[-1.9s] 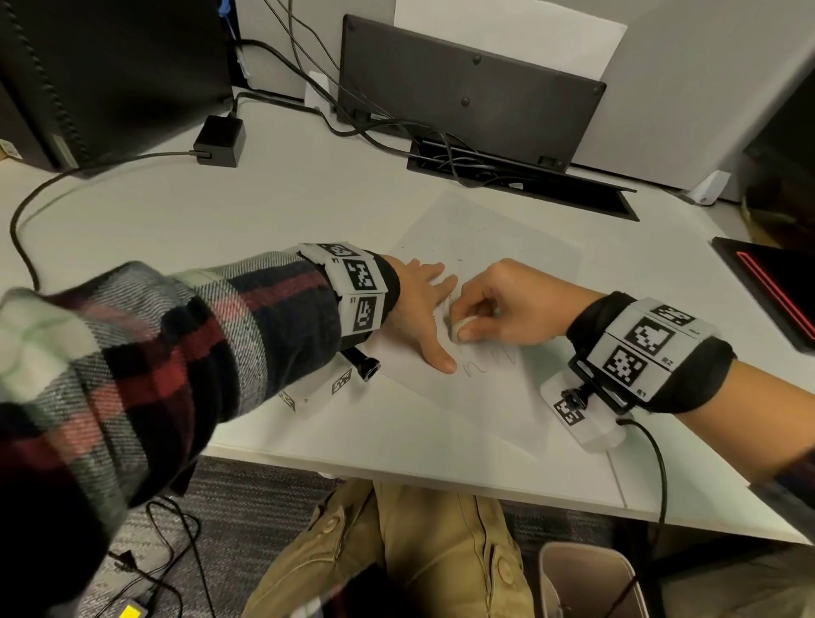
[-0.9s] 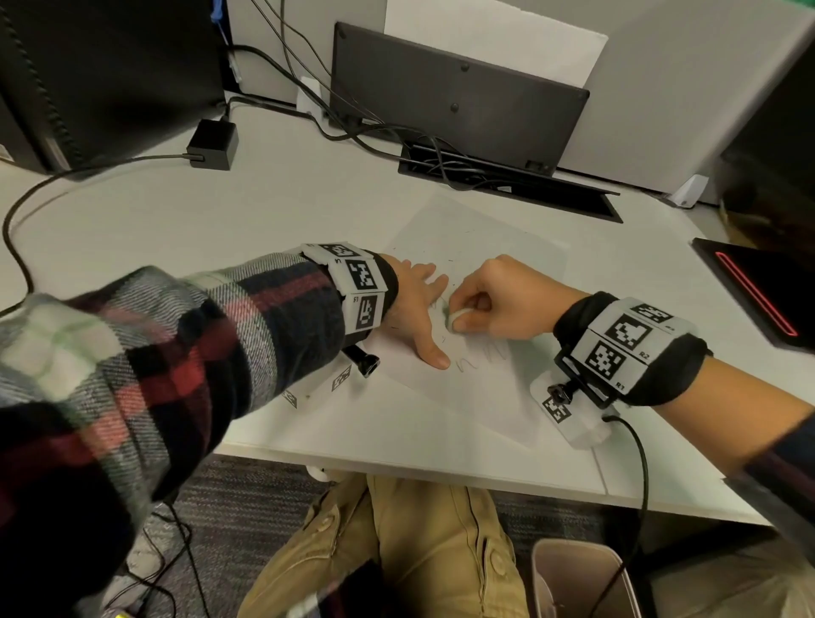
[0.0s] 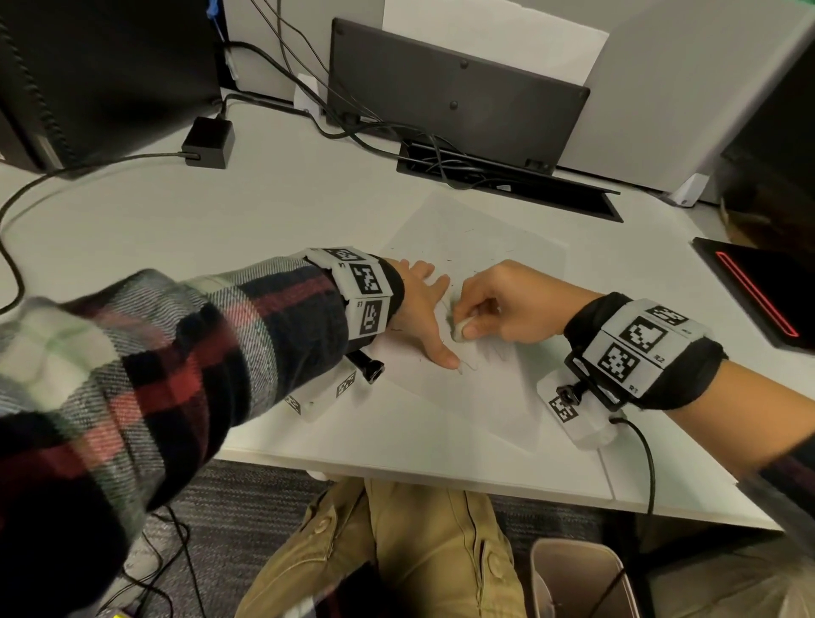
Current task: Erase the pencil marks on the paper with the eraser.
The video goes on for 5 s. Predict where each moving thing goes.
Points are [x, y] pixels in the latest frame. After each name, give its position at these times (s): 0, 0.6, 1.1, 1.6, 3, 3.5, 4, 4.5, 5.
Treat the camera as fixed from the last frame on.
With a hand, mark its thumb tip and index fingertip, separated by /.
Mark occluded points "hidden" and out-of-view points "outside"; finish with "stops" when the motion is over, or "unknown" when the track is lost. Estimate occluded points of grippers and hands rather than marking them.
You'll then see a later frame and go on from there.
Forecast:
small white eraser: [458, 331] [461, 321] [450, 321] [453, 314] [457, 353] [453, 342] [461, 369] [464, 347] [469, 358]
left hand: [457, 363]/[446, 270] [457, 364]/[447, 273] [431, 364]/[436, 268] [431, 365]/[436, 271] [449, 383]/[459, 283] [450, 384]/[459, 288] [448, 385]/[456, 282] [466, 386]/[469, 289] [465, 388]/[469, 288]
right hand: [457, 334]/[451, 329] [458, 325]/[452, 319] [446, 325]/[447, 316] [447, 318]/[450, 311] [451, 356]/[451, 352] [449, 346]/[451, 347] [455, 372]/[450, 372] [458, 354]/[458, 351] [461, 363]/[464, 360]

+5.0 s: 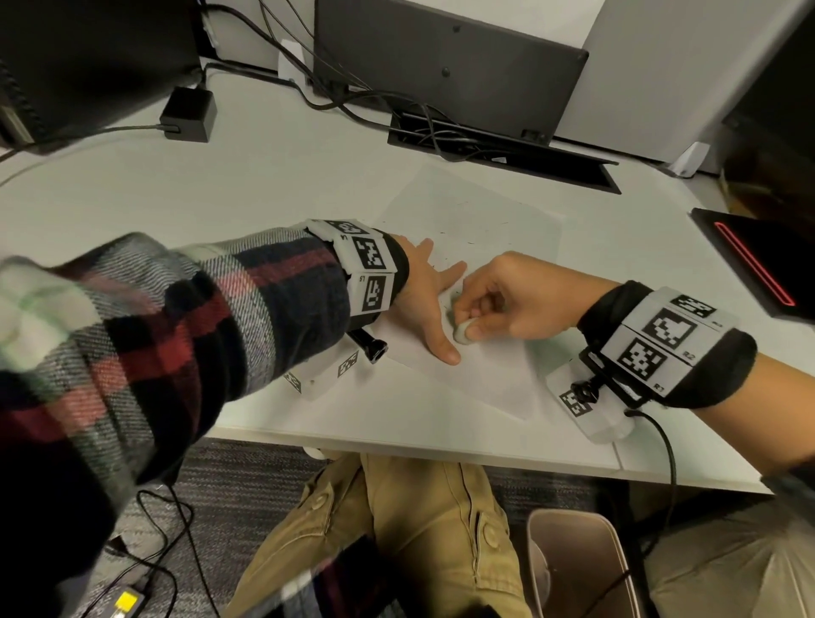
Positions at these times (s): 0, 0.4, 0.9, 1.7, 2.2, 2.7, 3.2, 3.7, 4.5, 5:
small white eraser: [463, 333] [467, 313] [454, 303] [476, 292] [476, 303] [480, 328] [474, 318] [481, 293] [482, 302] [489, 310]
left hand: [459, 363]/[463, 262] [460, 363]/[464, 259] [429, 360]/[443, 249] [439, 357]/[445, 249] [484, 349]/[468, 253] [483, 352]/[467, 254] [483, 354]/[469, 255] [482, 352]/[469, 252] [493, 355]/[482, 262] [493, 355]/[479, 259]
right hand: [456, 337]/[458, 335] [460, 322]/[460, 316] [451, 305]/[450, 294] [477, 296]/[471, 285] [473, 309]/[470, 303] [476, 334]/[469, 327] [470, 323]/[463, 317] [479, 298]/[473, 288] [477, 307]/[474, 302] [483, 317]/[479, 313]

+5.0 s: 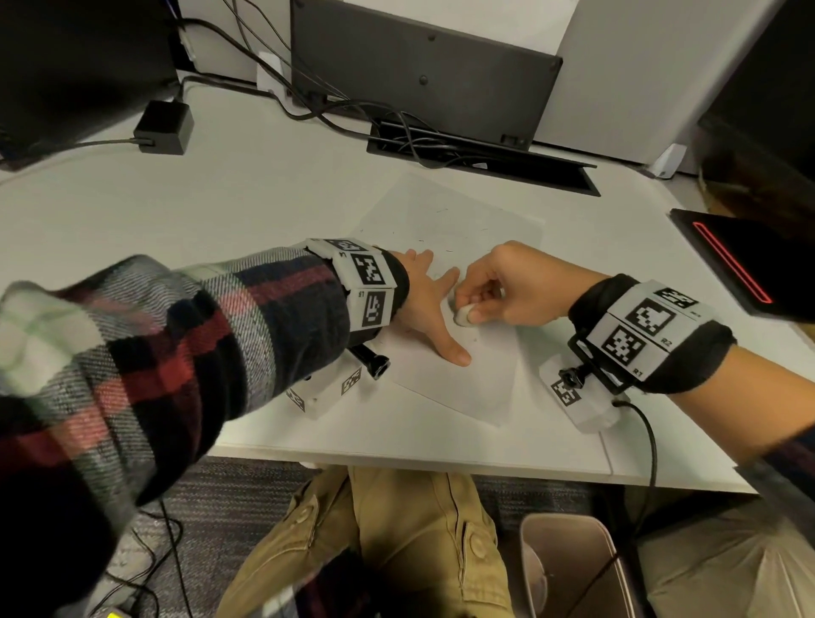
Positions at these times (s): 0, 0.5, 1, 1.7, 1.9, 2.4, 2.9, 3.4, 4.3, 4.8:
small white eraser: [465, 316] [472, 333] [470, 302] [451, 301] [452, 319] [446, 315] [460, 324] [463, 279] [478, 283] [473, 306]
left hand: [469, 361]/[456, 264] [469, 362]/[456, 264] [469, 360]/[454, 263] [447, 363]/[437, 254] [448, 363]/[436, 256] [449, 363]/[442, 257] [446, 361]/[440, 257] [415, 336]/[410, 250] [458, 344]/[453, 265] [477, 336]/[459, 254]
right hand: [459, 323]/[456, 319] [465, 338]/[461, 333] [466, 306]/[465, 301] [450, 303]/[447, 292] [449, 325]/[442, 316] [440, 317]/[438, 310] [456, 329]/[452, 323] [458, 281]/[464, 279] [475, 286]/[473, 279] [470, 310]/[463, 304]

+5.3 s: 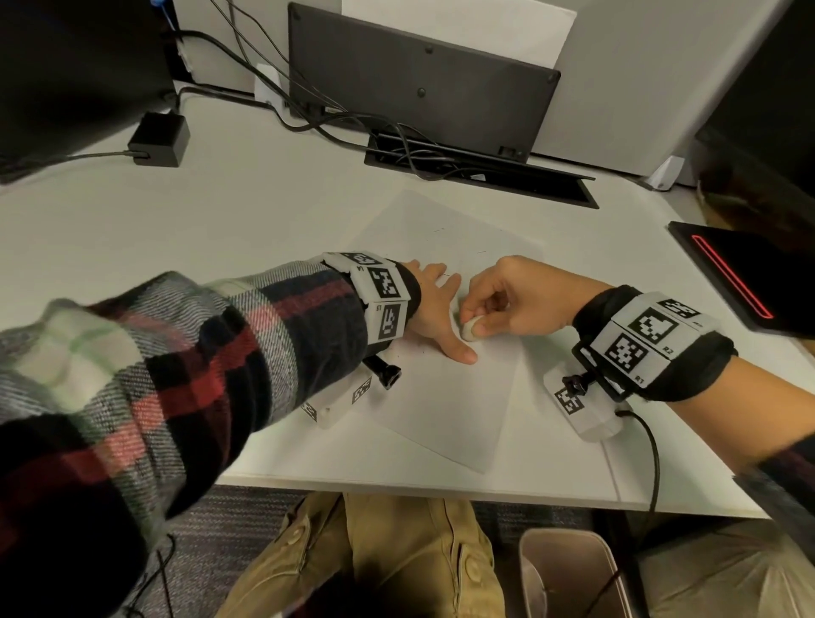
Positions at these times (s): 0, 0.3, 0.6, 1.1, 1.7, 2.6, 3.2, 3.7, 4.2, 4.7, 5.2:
small white eraser: [470, 330] [472, 330] [471, 321] [475, 311] [477, 314] [487, 331] [496, 285] [483, 310] [487, 283] [473, 296] [461, 321]
left hand: [474, 358]/[456, 270] [474, 357]/[456, 271] [473, 356]/[456, 269] [479, 356]/[461, 269] [478, 359]/[460, 268] [480, 360]/[472, 274] [477, 363]/[463, 272] [466, 363]/[451, 267] [444, 343]/[441, 263] [440, 347]/[441, 270] [458, 347]/[448, 264]
right hand: [465, 333]/[460, 330] [467, 334]/[463, 334] [469, 328]/[462, 327] [473, 313]/[470, 310] [474, 315]/[472, 317] [485, 332]/[485, 332] [492, 284]/[494, 281] [479, 312]/[480, 309] [480, 281]/[489, 280] [467, 300]/[473, 297] [457, 322]/[456, 321]

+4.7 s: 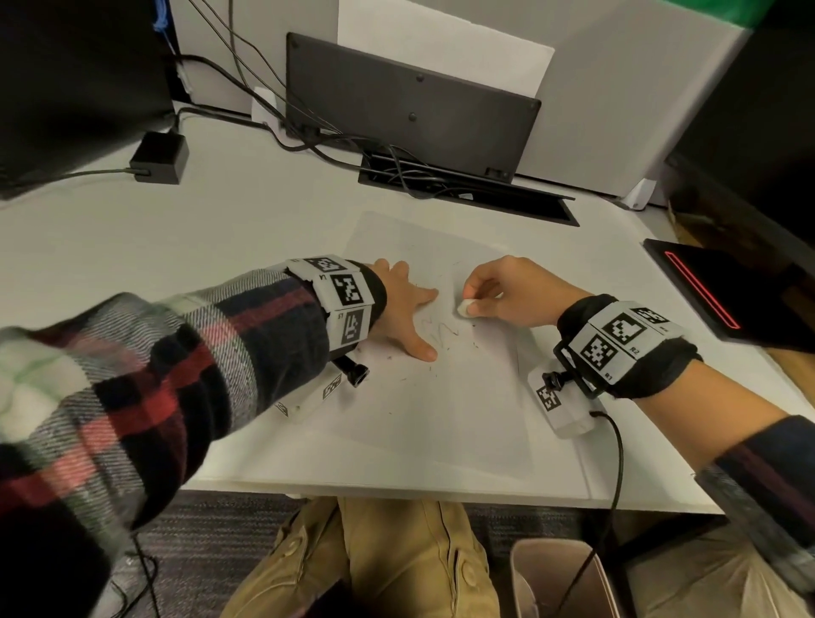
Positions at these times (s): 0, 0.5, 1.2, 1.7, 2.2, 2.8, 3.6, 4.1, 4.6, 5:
small white eraser: [465, 308] [454, 331] [454, 327] [452, 316] [453, 327] [443, 313] [446, 324] [441, 314] [451, 331] [455, 332]
left hand: [435, 357]/[434, 283] [451, 357]/[440, 278] [450, 358]/[439, 277] [451, 357]/[439, 279] [450, 358]/[439, 278] [441, 358]/[425, 275] stops
right hand: [459, 312]/[464, 309] [450, 332]/[449, 332] [452, 328]/[456, 333] [452, 316]/[456, 324] [450, 327]/[448, 330] [441, 314]/[437, 307] [444, 325]/[438, 321] [440, 313]/[436, 313] [451, 330]/[449, 331] [456, 334]/[455, 333]

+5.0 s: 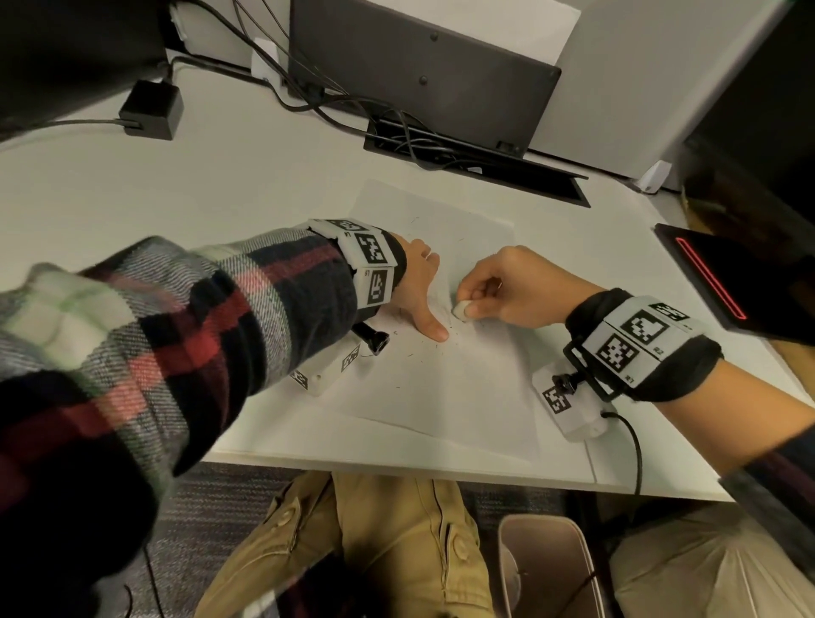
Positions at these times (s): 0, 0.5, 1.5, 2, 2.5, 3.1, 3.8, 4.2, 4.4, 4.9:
small white eraser: [461, 310] [445, 286] [443, 304] [445, 319] [438, 297] [447, 317] [441, 303] [440, 295] [439, 308] [444, 275]
left hand: [447, 336]/[431, 254] [439, 332]/[431, 249] [445, 337]/[431, 249] [446, 339]/[430, 249] [444, 340]/[434, 253] [442, 339]/[430, 250] [427, 338]/[423, 248] [426, 340]/[426, 248] [426, 339]/[426, 249] [410, 332]/[414, 245]
right hand: [462, 312]/[460, 311] [443, 288]/[443, 281] [443, 308]/[438, 305] [443, 322]/[433, 318] [436, 297]/[432, 294] [445, 318]/[438, 312] [434, 305]/[435, 299] [437, 295]/[436, 290] [433, 309]/[434, 305] [441, 276]/[440, 267]

